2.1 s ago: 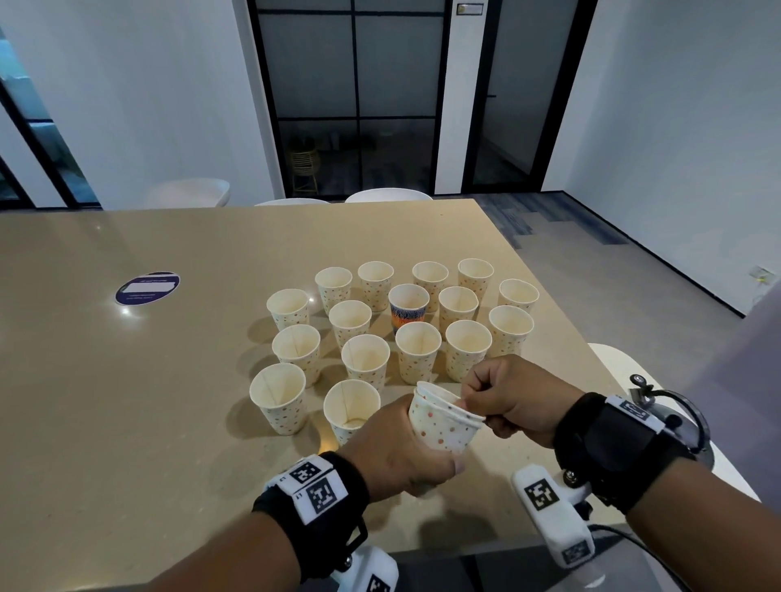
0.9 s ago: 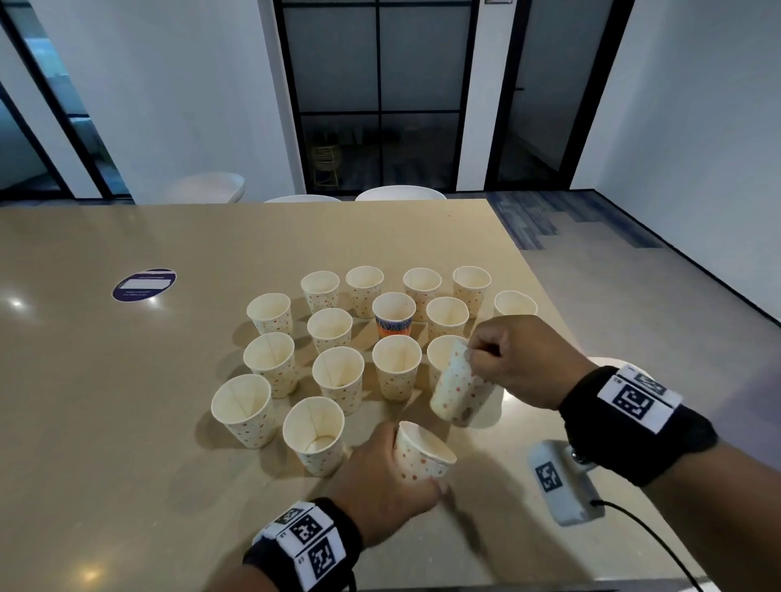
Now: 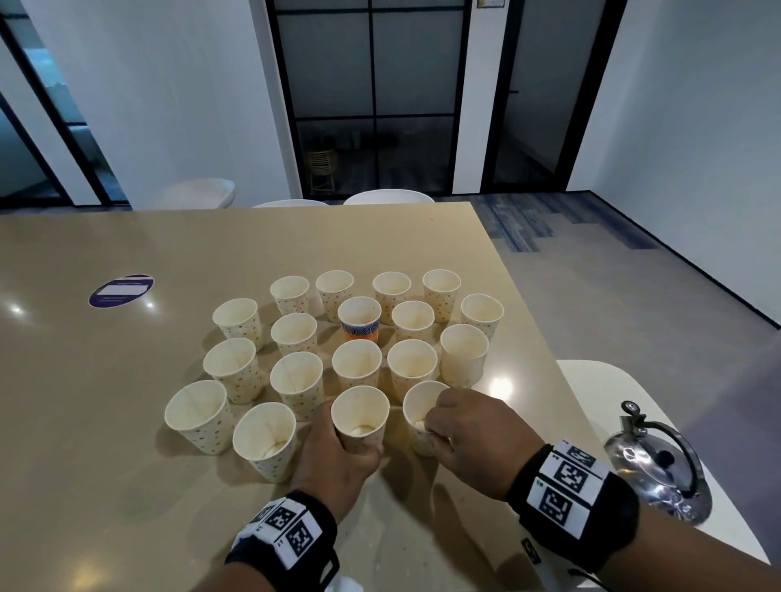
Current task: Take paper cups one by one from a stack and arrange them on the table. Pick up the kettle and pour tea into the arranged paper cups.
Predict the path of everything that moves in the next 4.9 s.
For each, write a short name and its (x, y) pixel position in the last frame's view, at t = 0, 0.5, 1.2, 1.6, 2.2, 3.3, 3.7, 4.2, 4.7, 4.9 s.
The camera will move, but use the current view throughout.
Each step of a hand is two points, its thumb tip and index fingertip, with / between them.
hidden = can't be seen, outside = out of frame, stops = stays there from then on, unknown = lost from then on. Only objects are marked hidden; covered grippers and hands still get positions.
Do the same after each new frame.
steel kettle with black handle: (657, 470) (657, 470) (657, 470) (657, 470) (654, 471) (679, 450) (701, 382) (659, 314) (596, 307) (590, 309)
left hand: (383, 444)/(351, 406) (382, 503)/(355, 442) (582, 434)/(578, 410) (621, 438)/(604, 423) (605, 435)/(571, 390) (604, 433)/(575, 379) (612, 386)/(579, 347) (520, 316)/(495, 306) (499, 324)/(478, 296) (497, 331)/(477, 306)
right hand: (427, 437)/(432, 437) (422, 440)/(434, 425) (582, 447)/(576, 434) (637, 445)/(625, 426) (663, 447)/(662, 432) (690, 408)/(695, 412) (706, 325)/(711, 332) (655, 244)/(668, 251) (587, 249)/(591, 250) (577, 251)/(583, 253)

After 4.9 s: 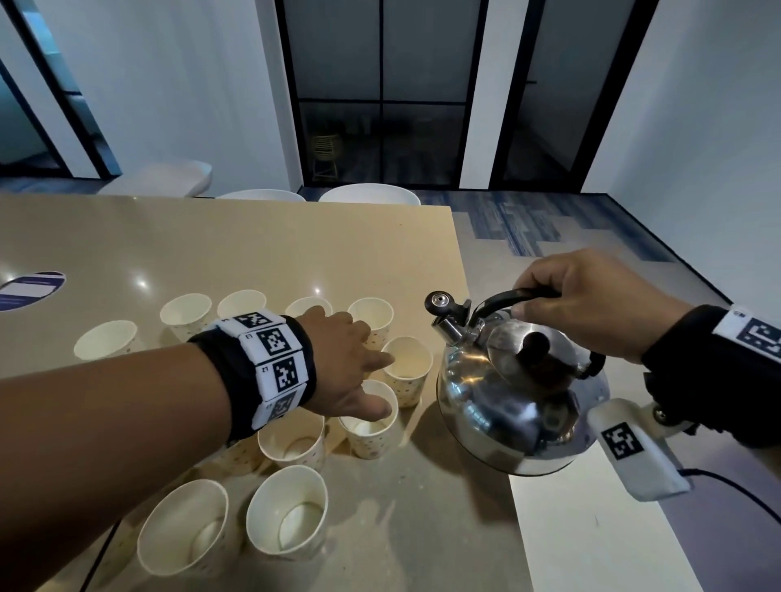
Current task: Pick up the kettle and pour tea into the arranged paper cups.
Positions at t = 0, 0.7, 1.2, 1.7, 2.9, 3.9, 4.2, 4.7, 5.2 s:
steel kettle with black handle: (520, 391) (508, 392) (510, 389) (512, 386) (514, 363) (468, 278) (464, 278) stops
left hand: (396, 405)/(393, 358) (389, 406)/(378, 370) (385, 403)/(381, 365) (384, 403)/(378, 368) (372, 385)/(364, 352) (359, 361)/(352, 333) (361, 362)/(351, 335) stops
right hand: (510, 308)/(517, 313) (489, 308)/(489, 312) (480, 303)/(477, 305) (475, 298)/(474, 302) (494, 277)/(492, 281) (439, 213)/(438, 216) (428, 215)/(428, 216) stops

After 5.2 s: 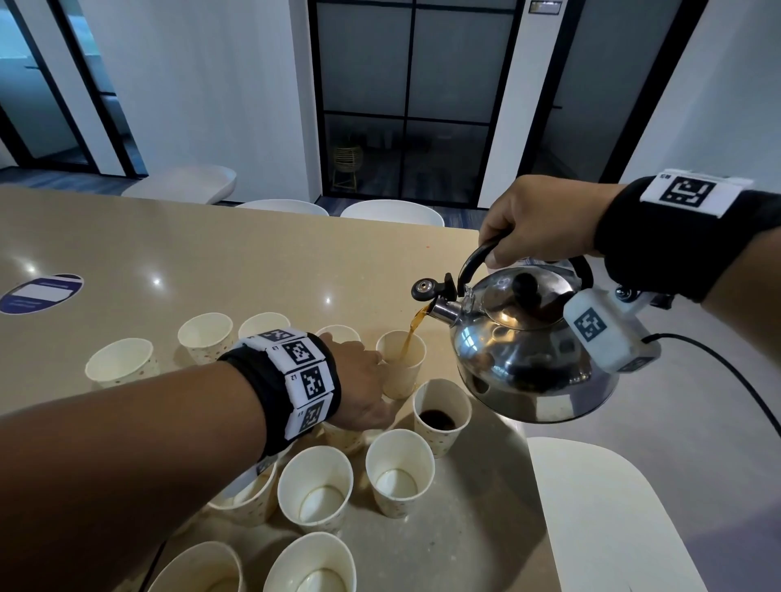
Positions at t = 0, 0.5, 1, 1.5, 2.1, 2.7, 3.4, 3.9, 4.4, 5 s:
steel kettle with black handle: (532, 342) (526, 324) (484, 367) (452, 395) (454, 408) (461, 414) (470, 420) (556, 526) (565, 571) (570, 550)
left hand: (396, 411)/(381, 379) (328, 387)/(333, 368) (298, 437)/(300, 421) (279, 458)/(285, 440) (280, 464)/(300, 430) (286, 465)/(300, 430) (290, 464)/(312, 427) (339, 571)/(359, 479) outside/(336, 500) (320, 577)/(318, 501)
right hand: (482, 257)/(484, 260) (509, 222)/(511, 224) (458, 237)/(461, 237) (410, 270)/(414, 275) (399, 290)/(404, 292) (405, 292)/(409, 297) (432, 292)/(434, 296) (508, 357)/(511, 363) (493, 421)/(495, 427) (496, 406)/(498, 410)

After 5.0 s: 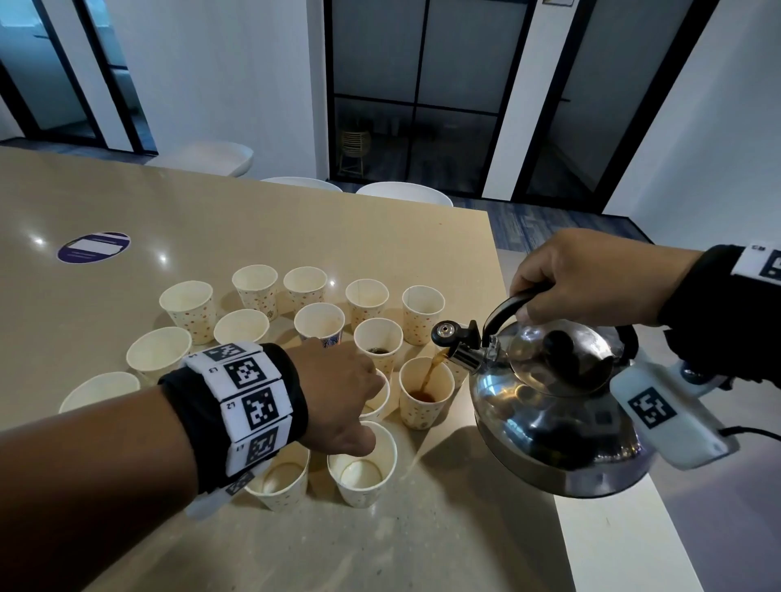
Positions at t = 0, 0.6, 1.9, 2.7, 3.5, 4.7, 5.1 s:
steel kettle with black handle: (561, 405) (557, 406) (476, 433) (474, 433) (464, 430) (442, 554) (446, 561)
left hand: (373, 439)/(364, 399) (350, 416)/(347, 391) (302, 437)/(324, 407) (302, 441)/(327, 412) (287, 450)/(332, 422) (226, 493)/(267, 465) (213, 488)/(243, 465)
right hand: (512, 312)/(513, 316) (515, 312)/(520, 316) (438, 313)/(439, 319) (428, 317)/(430, 325) (449, 309)/(453, 316) (417, 419)/(419, 432) (419, 425)/(423, 435)

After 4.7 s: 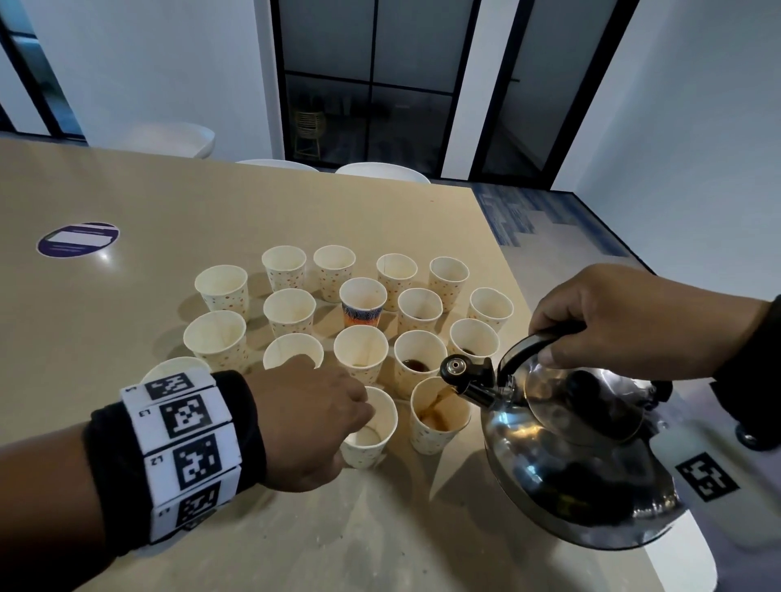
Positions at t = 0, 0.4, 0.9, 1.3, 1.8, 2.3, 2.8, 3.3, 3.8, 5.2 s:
steel kettle with black handle: (583, 449) (588, 454) (587, 460) (562, 453) (517, 474) (513, 473) (521, 470) (531, 467) (521, 424) (490, 324)
left hand: (345, 447)/(366, 422) (335, 443)/(347, 424) (324, 445)/(334, 429) (316, 456)/(337, 432) (312, 466)/(336, 437) (310, 466)/(333, 436) (311, 463)/(340, 433) (312, 464)/(341, 434) (306, 431)/(335, 398) (331, 383)/(327, 360)
right hand: (532, 354)/(542, 362) (537, 358)/(545, 364) (539, 360)/(543, 368) (554, 335)/(554, 343) (492, 333)/(495, 345) (456, 345)/(463, 354) (463, 341)/(469, 351) (467, 342)/(481, 354) (510, 288)/(509, 293) (438, 235)/(442, 240)

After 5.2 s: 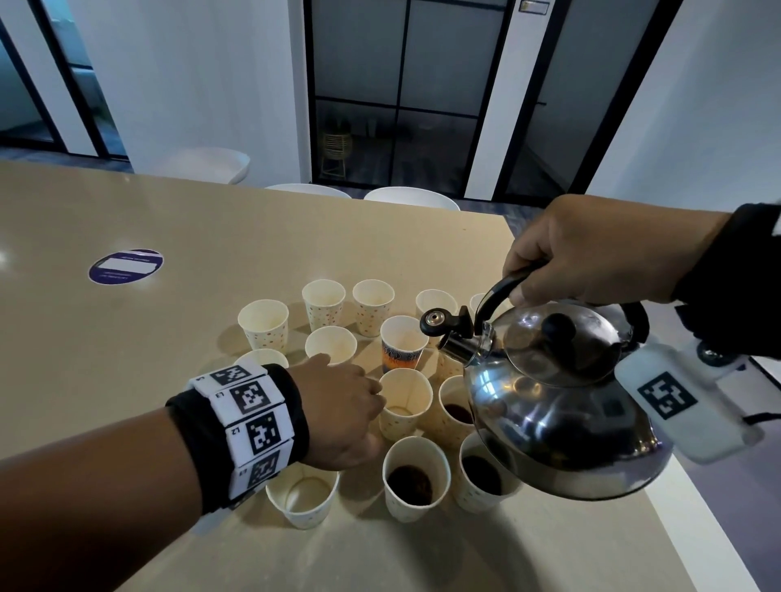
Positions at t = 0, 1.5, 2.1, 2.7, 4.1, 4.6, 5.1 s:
steel kettle with black handle: (565, 397) (567, 375) (524, 302) (523, 305) (540, 310) (542, 276) (548, 271)
left hand: (379, 438)/(371, 408) (379, 416)/(375, 390) (381, 352)/(379, 331) (381, 362)/(370, 343) (380, 361)/(367, 349) (395, 321)/(390, 311) (414, 316)/(414, 303)
right hand: (505, 295)/(509, 301) (529, 264)/(533, 271) (496, 209)/(503, 212) (476, 227)/(483, 229) (486, 232)/(492, 235) (525, 184)/(527, 189) (517, 195)/(521, 197)

